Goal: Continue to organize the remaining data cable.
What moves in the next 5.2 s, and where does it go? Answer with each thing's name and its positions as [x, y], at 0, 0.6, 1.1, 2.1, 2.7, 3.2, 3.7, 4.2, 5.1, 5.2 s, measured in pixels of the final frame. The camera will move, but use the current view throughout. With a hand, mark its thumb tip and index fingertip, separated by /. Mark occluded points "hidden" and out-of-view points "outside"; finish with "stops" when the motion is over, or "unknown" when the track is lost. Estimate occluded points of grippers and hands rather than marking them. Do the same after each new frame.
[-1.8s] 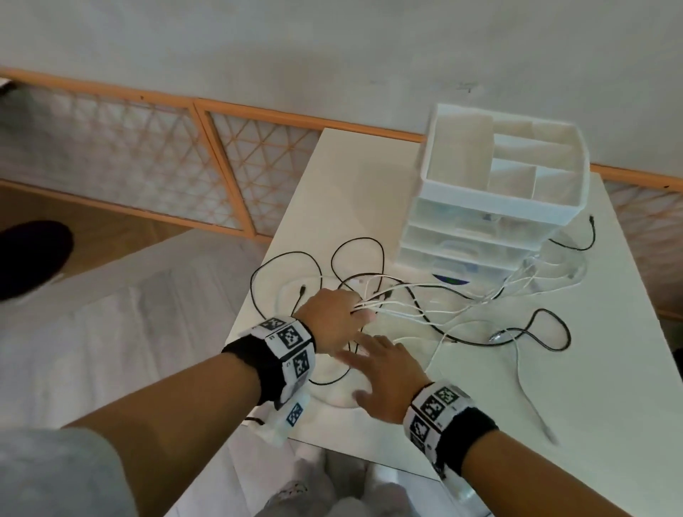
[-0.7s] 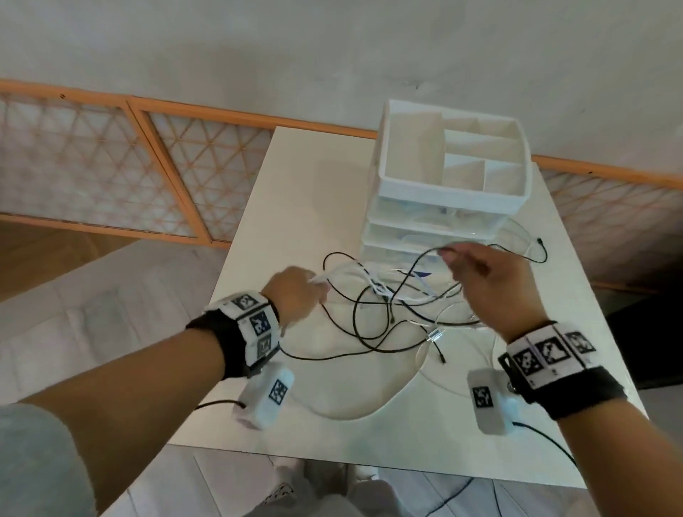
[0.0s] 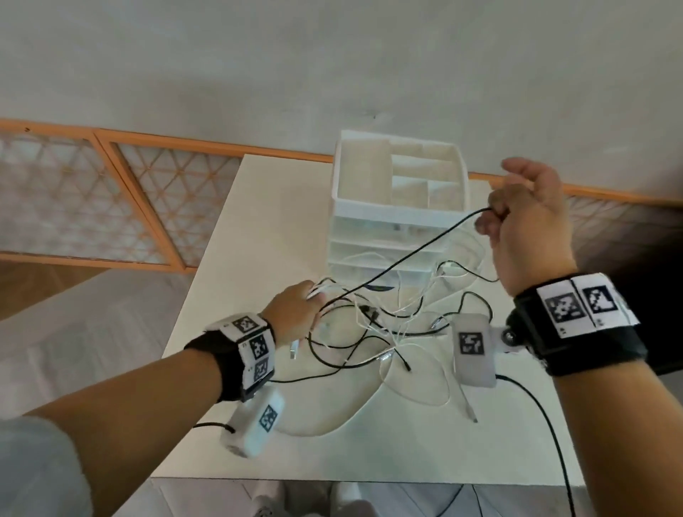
bunch of black and white data cables: [379, 311] [412, 287] [407, 305] [384, 292] [359, 327] [348, 327] [377, 305] [379, 304] [379, 308] [360, 300]
left hand: [324, 296]/[321, 309] [377, 245]/[379, 262] [354, 279]/[329, 303] [368, 257]/[354, 293] [320, 322]/[320, 342] [322, 319]/[303, 329] [326, 308]/[317, 334] [305, 281]/[286, 304] [306, 287]/[300, 311] [303, 283]/[298, 307]
right hand: [504, 196]/[504, 169] [435, 210]/[430, 217] [497, 166]/[493, 201] [380, 304]/[394, 305] [360, 355]/[354, 277] [350, 334]/[351, 325] [419, 304]/[418, 302] [341, 349]/[332, 345] [349, 341]/[347, 333] [349, 317]/[336, 315]

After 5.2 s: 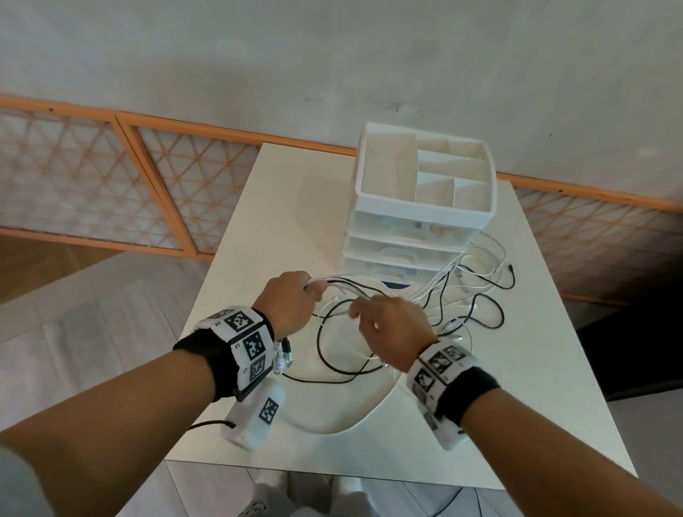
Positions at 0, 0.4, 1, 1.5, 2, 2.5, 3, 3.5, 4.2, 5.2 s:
bunch of black and white data cables: [379, 297] [404, 299] [398, 277] [425, 292] [434, 294] [410, 314] [416, 313] [402, 298] [421, 294] [438, 224]
left hand: [322, 278]/[316, 301] [330, 269]/[334, 282] [373, 267]/[366, 289] [376, 258]/[343, 271] [359, 235]/[357, 275] [331, 308]/[327, 330] [319, 296]/[319, 314] [321, 270]/[312, 285] [360, 251]/[356, 264] [361, 182]/[333, 219]
right hand: [366, 314]/[353, 311] [461, 236]/[440, 228] [367, 311]/[364, 321] [494, 265]/[483, 274] [489, 301]/[486, 255] [468, 307]/[466, 313] [360, 384]/[350, 363] [444, 263]/[439, 256] [341, 318]/[365, 315] [492, 260]/[486, 270]

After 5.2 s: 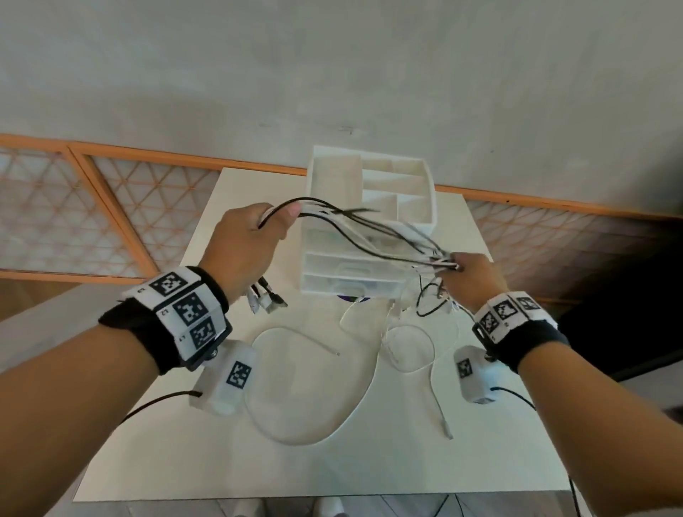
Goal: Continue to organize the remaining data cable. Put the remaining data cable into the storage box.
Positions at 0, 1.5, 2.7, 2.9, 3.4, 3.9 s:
bunch of black and white data cables: [379, 237] [431, 240] [404, 223] [406, 226] [405, 227] [385, 291]
left hand: [297, 201]/[273, 238] [383, 297]/[374, 310] [282, 251]/[289, 265] [282, 258]/[289, 271] [316, 260]/[292, 275] [302, 261]/[280, 290]
right hand: [436, 268]/[432, 278] [443, 171]/[437, 175] [506, 157]/[506, 164] [499, 145]/[498, 163] [507, 166]/[505, 166] [462, 279]/[454, 256]

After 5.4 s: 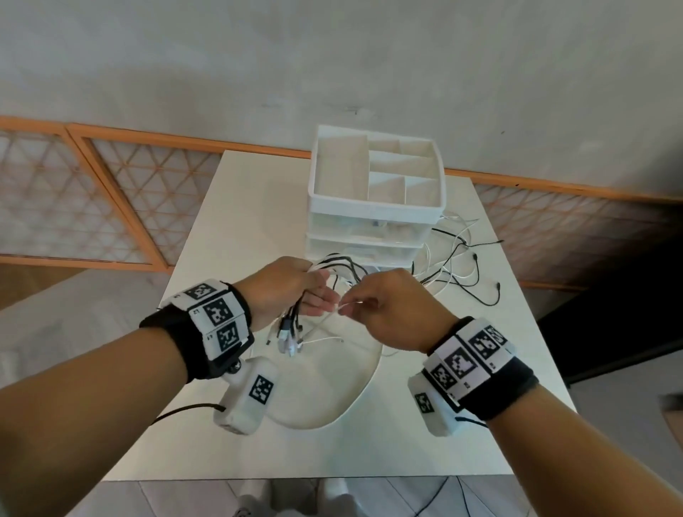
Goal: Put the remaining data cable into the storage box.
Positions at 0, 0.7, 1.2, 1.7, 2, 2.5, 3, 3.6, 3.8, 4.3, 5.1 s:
bunch of black and white data cables: [368, 271] [376, 295] [385, 298] [386, 297] [392, 299] [391, 295] [388, 293] [375, 292] [378, 293] [370, 289] [379, 282]
flat white data cable: [368, 384] [368, 384] [368, 384] [368, 384] [368, 384] [366, 382] [364, 393] [382, 234] [395, 202] [385, 195] hidden
left hand: [330, 271]/[331, 287] [309, 265]/[274, 286] [308, 260]/[276, 288] [304, 273]/[285, 294] [314, 284]/[296, 294] [342, 281]/[337, 295] [344, 280]/[325, 296] [297, 260]/[281, 281] [300, 271]/[293, 284] [277, 276]/[277, 284] [318, 241]/[295, 261]
right hand: [341, 306]/[337, 311] [462, 199]/[458, 207] [508, 157]/[507, 160] [470, 275]/[460, 241] [439, 363]/[450, 355] [374, 329]/[370, 324] [334, 332]/[335, 334] [442, 196]/[458, 208] [443, 137]/[477, 113] [465, 120]/[491, 137] [450, 315]/[439, 283]

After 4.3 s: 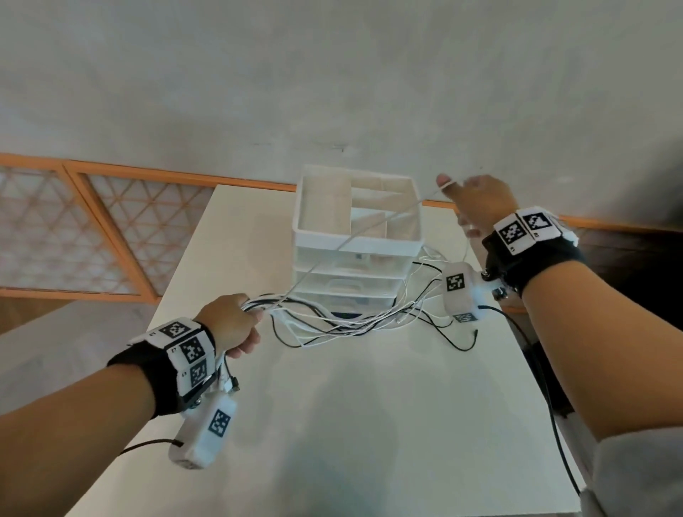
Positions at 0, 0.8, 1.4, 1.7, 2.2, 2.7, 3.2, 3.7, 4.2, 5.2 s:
bunch of black and white data cables: [352, 321] [360, 315] [345, 331] [382, 341] [332, 362] [348, 334] [342, 352] [336, 335] [338, 343] [339, 342]
left hand: [260, 309]/[260, 317] [300, 275]/[278, 294] [308, 326]/[288, 350] [320, 351]/[316, 370] [317, 368]/[323, 365] [291, 286]/[343, 330] [355, 314]/[347, 337] [307, 298]/[322, 329] [305, 314]/[315, 338] [320, 315]/[317, 337]
right hand: [435, 162]/[463, 176] [434, 345]/[423, 313] [359, 338]/[369, 319] [299, 402]/[305, 317] [322, 379]/[301, 328] [344, 331]/[334, 312] [319, 354]/[318, 327] [332, 324]/[320, 322] [324, 346]/[314, 327] [313, 347]/[325, 333]

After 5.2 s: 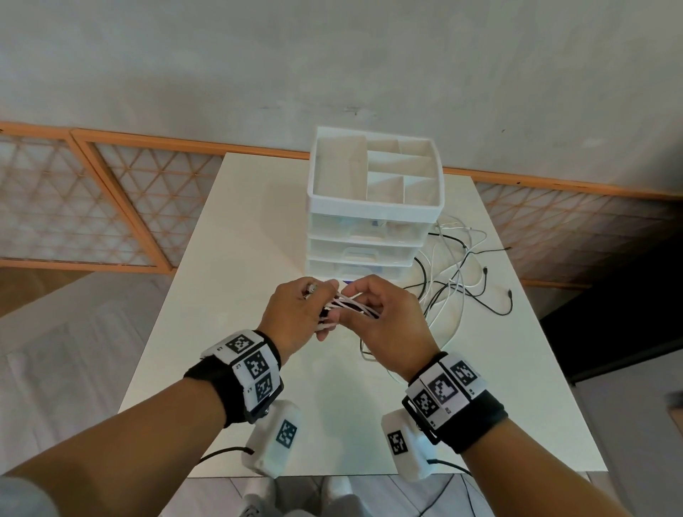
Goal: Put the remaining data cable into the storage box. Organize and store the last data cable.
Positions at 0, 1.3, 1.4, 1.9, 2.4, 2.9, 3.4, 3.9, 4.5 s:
bunch of black and white data cables: [357, 307] [358, 304] [433, 291] [385, 297] [386, 270] [367, 296] [367, 267] [383, 243] [357, 296]
left hand: [337, 280]/[334, 302] [347, 237]/[351, 250] [390, 255]/[371, 294] [355, 268]/[313, 298] [324, 208]/[308, 243] [347, 251]/[339, 266] [303, 173]/[297, 192] [291, 163]/[285, 190] [342, 257]/[335, 265]
right hand: [332, 311]/[343, 298] [336, 308]/[335, 307] [351, 295]/[345, 303] [398, 298]/[408, 300] [422, 314]/[416, 295] [345, 280]/[358, 287] [398, 329]/[398, 339] [443, 286]/[460, 243] [340, 264]/[341, 256]

